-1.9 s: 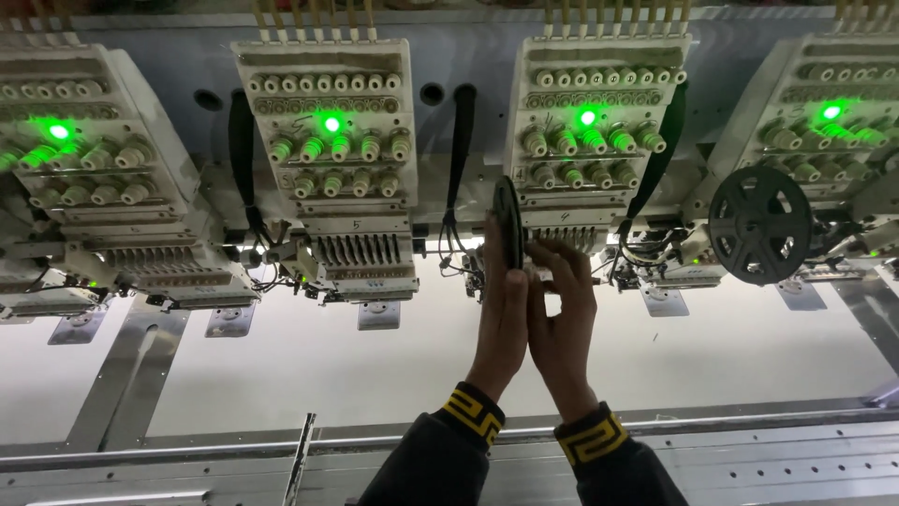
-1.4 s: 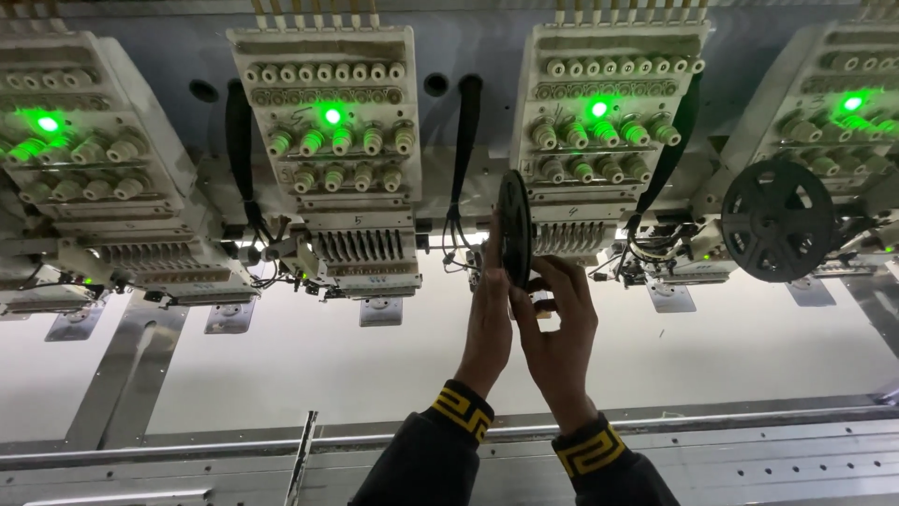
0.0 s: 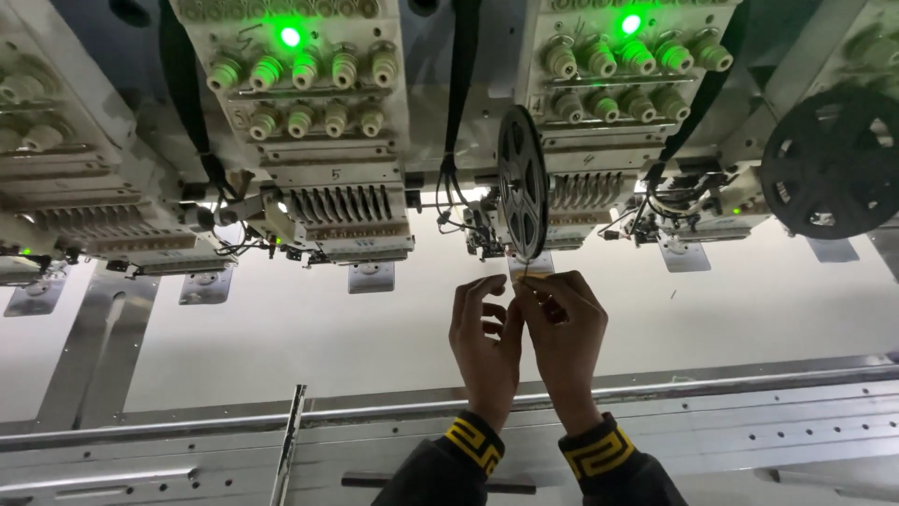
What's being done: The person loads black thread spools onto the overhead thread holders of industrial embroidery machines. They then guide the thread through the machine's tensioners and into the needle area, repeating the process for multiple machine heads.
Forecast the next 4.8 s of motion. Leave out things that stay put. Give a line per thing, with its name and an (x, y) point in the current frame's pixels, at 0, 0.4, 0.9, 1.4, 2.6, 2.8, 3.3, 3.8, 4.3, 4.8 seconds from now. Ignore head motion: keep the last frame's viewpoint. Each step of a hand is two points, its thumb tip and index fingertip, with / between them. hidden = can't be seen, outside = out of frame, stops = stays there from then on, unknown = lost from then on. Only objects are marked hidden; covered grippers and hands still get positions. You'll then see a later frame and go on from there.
thin shiny sequin strand: (525, 270) (512, 289) (496, 277) (465, 272) (526, 302) (535, 305) (529, 307) (530, 300) (539, 277) (535, 286)
left hand: (517, 301)/(508, 281) (521, 295)/(505, 290) (491, 288)/(489, 287) (476, 283)/(476, 280) (456, 261)/(458, 257) (458, 256)/(460, 255) (467, 252)/(470, 255) (472, 251)/(472, 257) (450, 259)/(453, 260) (451, 244)/(451, 245)
right hand: (521, 288)/(521, 285) (516, 296)/(519, 309) (501, 300)/(502, 285) (487, 288)/(484, 296) (495, 256)/(481, 252) (499, 255)/(484, 249) (488, 249)/(474, 243) (482, 247)/(468, 241) (497, 256)/(486, 248) (476, 260)/(473, 255)

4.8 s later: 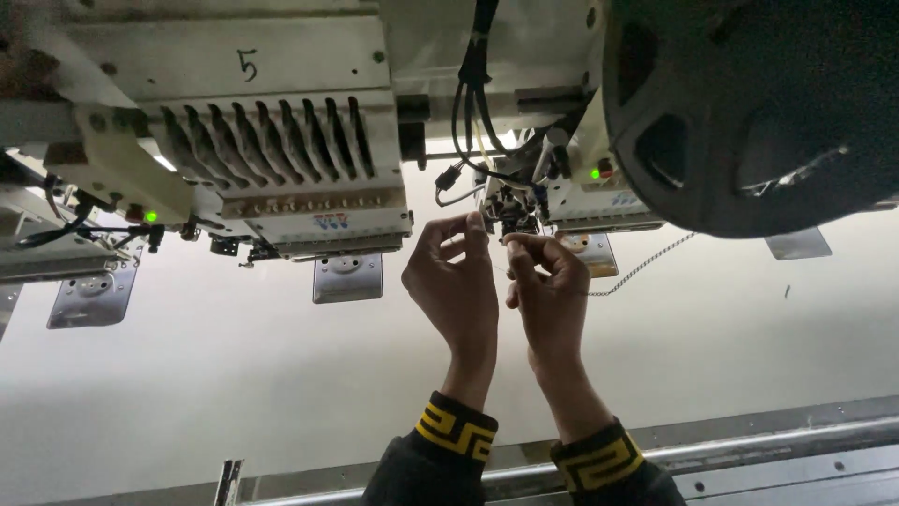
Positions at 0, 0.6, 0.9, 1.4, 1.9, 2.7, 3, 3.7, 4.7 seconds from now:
thin shiny sequin strand: (618, 287) (600, 293) (594, 300) (588, 296) (587, 296) (491, 237) (482, 234) (469, 243) (470, 224)
left hand: (472, 219)/(471, 220) (477, 205)/(481, 205) (479, 204)/(483, 205) (485, 200)/(488, 205) (490, 202)/(489, 206) (487, 243)/(484, 244) (476, 243)/(476, 245) (456, 243)/(461, 243) (463, 228)/(467, 228)
right hand: (511, 245)/(505, 238) (509, 225)/(497, 225) (505, 218)/(490, 220) (504, 211)/(492, 234) (501, 209)/(485, 228) (493, 238)/(492, 252) (490, 244)/(489, 255) (492, 247)/(485, 256) (502, 277)/(495, 235)

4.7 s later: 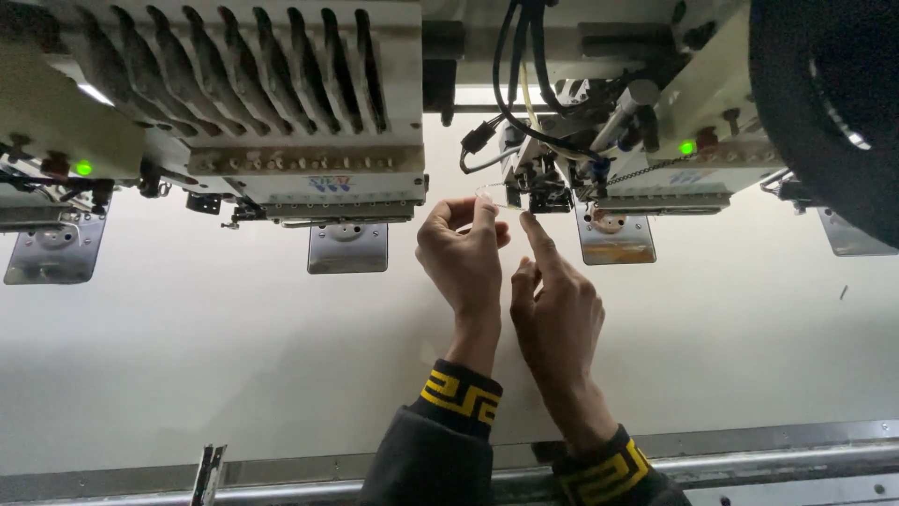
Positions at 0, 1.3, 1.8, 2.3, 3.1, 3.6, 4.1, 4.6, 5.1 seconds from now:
thin shiny sequin strand: (494, 198) (510, 199) (511, 196) (510, 194) (514, 191) (517, 191) stops
left hand: (486, 202)/(490, 202) (493, 196)/(496, 200) (494, 195)/(499, 200) (495, 196)/(500, 201) (500, 193)/(501, 201) (500, 195)/(502, 202) (499, 197)/(501, 203) (498, 195)/(500, 201) (506, 196)/(506, 202)

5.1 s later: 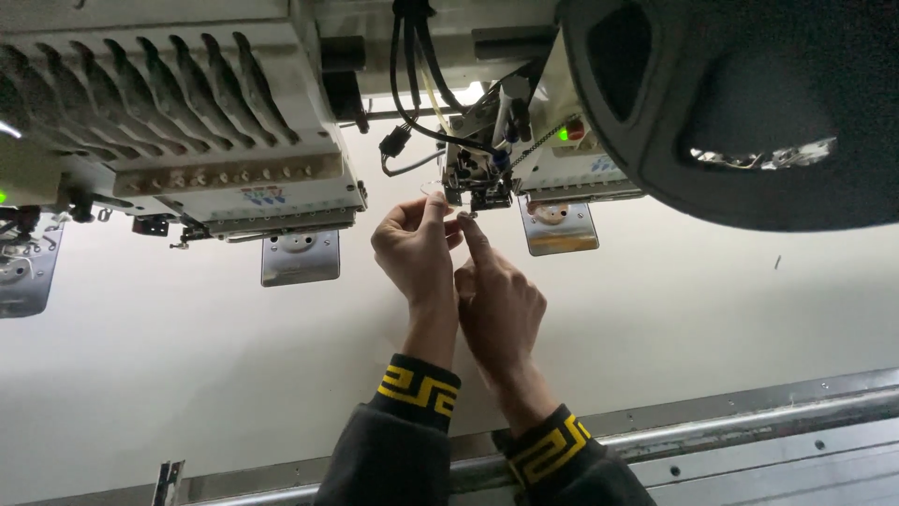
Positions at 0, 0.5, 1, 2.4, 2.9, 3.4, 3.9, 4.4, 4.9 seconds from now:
thin shiny sequin strand: (433, 188) (435, 188) (439, 192) (540, 142) stops
left hand: (440, 196)/(442, 202) (445, 193)/(448, 201) (451, 206)/(459, 204) (454, 237)/(456, 202) (454, 240)/(458, 203) (455, 245)/(462, 207) stops
right hand: (469, 267)/(459, 216) (471, 271)/(462, 218) (471, 271)/(463, 215) (470, 269)/(462, 214) (473, 269)/(465, 209) (487, 244)/(501, 199) (478, 243)/(486, 199) (468, 250)/(476, 207) (476, 251)/(490, 202)

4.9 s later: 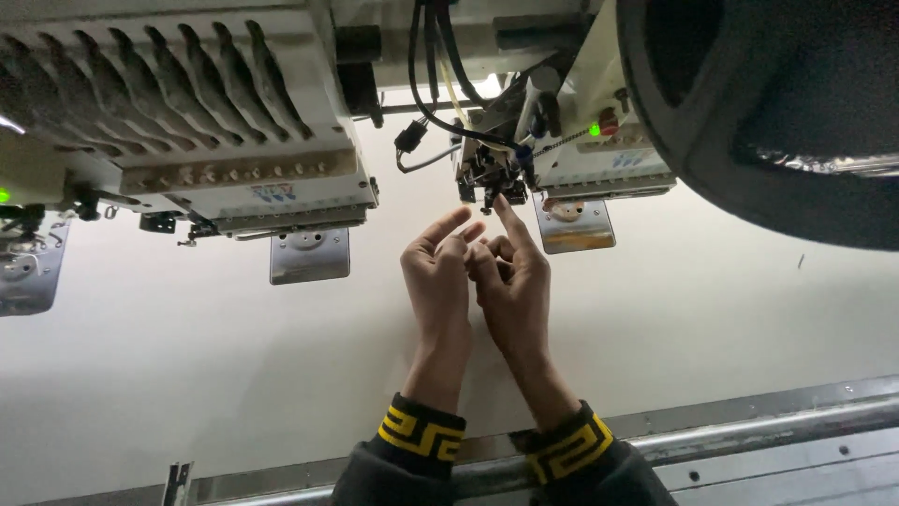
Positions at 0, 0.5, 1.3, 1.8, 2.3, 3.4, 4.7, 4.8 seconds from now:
left hand: (460, 246)/(468, 209) (460, 245)/(467, 213) (466, 244)/(479, 221) (467, 242)/(479, 222) (467, 243)/(480, 221) (465, 259)/(491, 249) (486, 332)/(512, 325) (483, 339)/(510, 329)
right hand: (485, 250)/(500, 200) (501, 246)/(516, 203) (531, 216)/(519, 204) (529, 218)/(519, 201) (528, 219)/(519, 212) (562, 276)/(537, 261) (732, 299)/(762, 259) (715, 306)/(744, 265)

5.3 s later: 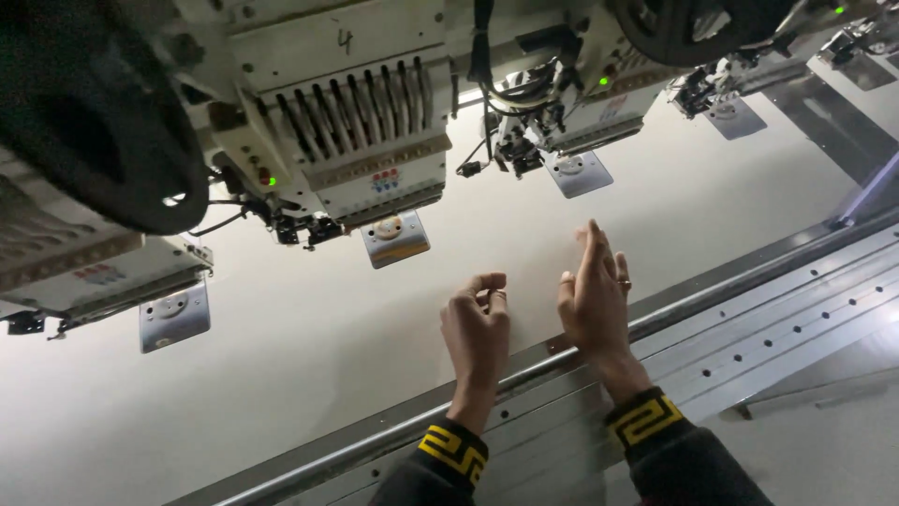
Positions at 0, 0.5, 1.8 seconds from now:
small sequin strip scrap: (671, 180) (671, 180) (512, 317)
left hand: (496, 293)/(505, 276) (477, 312)/(490, 278) (499, 325)/(494, 321)
right hand: (569, 279)/(587, 224) (526, 329)/(544, 271) (541, 358)/(553, 292)

